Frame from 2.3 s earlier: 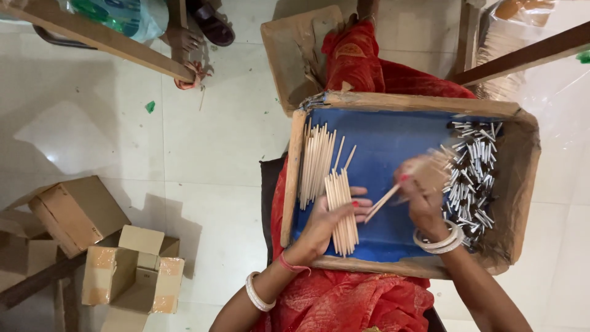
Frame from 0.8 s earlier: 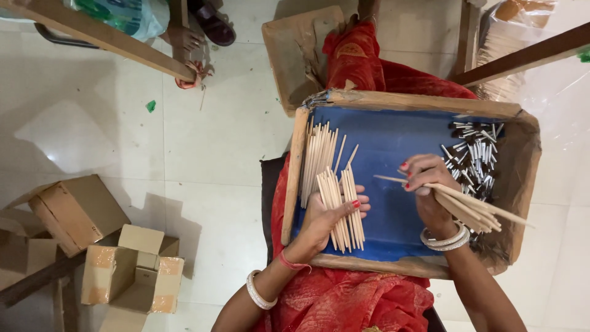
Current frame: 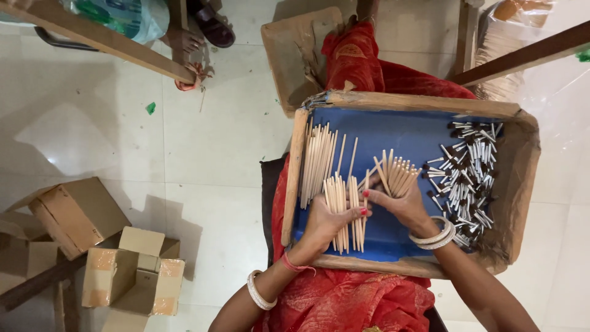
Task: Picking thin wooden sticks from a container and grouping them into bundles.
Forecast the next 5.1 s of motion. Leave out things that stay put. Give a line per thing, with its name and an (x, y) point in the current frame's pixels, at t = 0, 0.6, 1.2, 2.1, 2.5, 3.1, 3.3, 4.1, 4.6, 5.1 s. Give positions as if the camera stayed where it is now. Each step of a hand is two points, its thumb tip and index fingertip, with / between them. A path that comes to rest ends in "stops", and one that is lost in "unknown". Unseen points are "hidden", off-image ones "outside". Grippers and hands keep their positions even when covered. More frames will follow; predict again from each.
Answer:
thick bundle of wooden sticks: (395, 177) (397, 211) (438, 203) (443, 191) (390, 223) (413, 170) (387, 178) (397, 208) (372, 223) (458, 172)
left hand: (363, 209)/(364, 199) (349, 196)/(349, 179) (349, 197)/(355, 181) (353, 198)/(357, 184) (351, 197)/(353, 180) (360, 206)/(365, 191) (362, 210)/(367, 200) (348, 195)/(352, 180) (350, 198)/(353, 181) (354, 210)/(366, 199)
right hand: (372, 193)/(375, 183) (374, 208)/(370, 201) (395, 202)/(391, 198) (402, 177)/(405, 173) (373, 218)/(363, 211) (384, 187)/(389, 177) (365, 197)/(370, 186) (367, 214)/(367, 203) (361, 221)/(350, 210) (458, 177)/(441, 179)

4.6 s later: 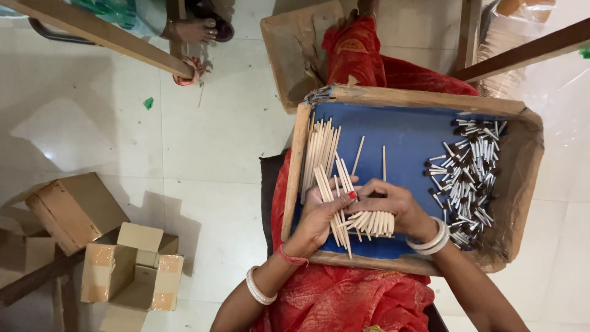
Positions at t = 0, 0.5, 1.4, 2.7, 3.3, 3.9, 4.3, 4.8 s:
flat bunch of wooden sticks: (336, 203) (346, 214) (345, 208) (338, 200) (347, 209) (340, 202) (336, 183) hidden
thick bundle of wooden sticks: (372, 220) (461, 170) (399, 171) (435, 202) (394, 175) (404, 203) (348, 239) (542, 183)
left hand: (351, 195)/(354, 178) (355, 207)/(367, 196) (359, 204)/(364, 195) (349, 192)/(354, 179) (360, 204)/(366, 193) (340, 189)/(353, 178) (343, 192)/(355, 180) (384, 203)/(400, 186)
right hand: (361, 218)/(351, 207) (461, 175)/(444, 177) (376, 193)/(378, 180) (389, 202)/(389, 193) (369, 192)/(375, 184) (370, 200)/(375, 198) (348, 223)/(339, 215) (488, 183)/(494, 179)

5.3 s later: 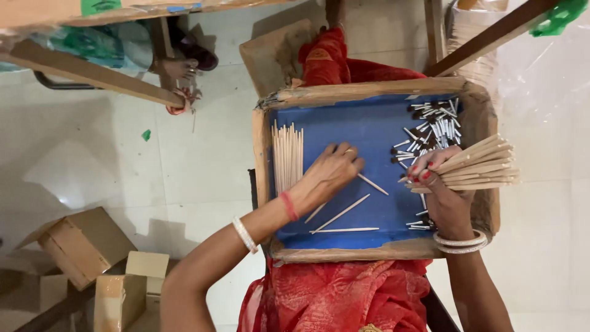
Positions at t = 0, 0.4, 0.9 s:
thick bundle of wooden sticks: (465, 169) (457, 168) (397, 163)
single wooden stick: (368, 181) (357, 175) (377, 171)
left hand: (346, 172)/(353, 167) (320, 184)/(327, 178) (349, 188)/(345, 181)
right hand: (423, 174)/(434, 166) (416, 172)/(427, 167) (367, 181)/(375, 162)

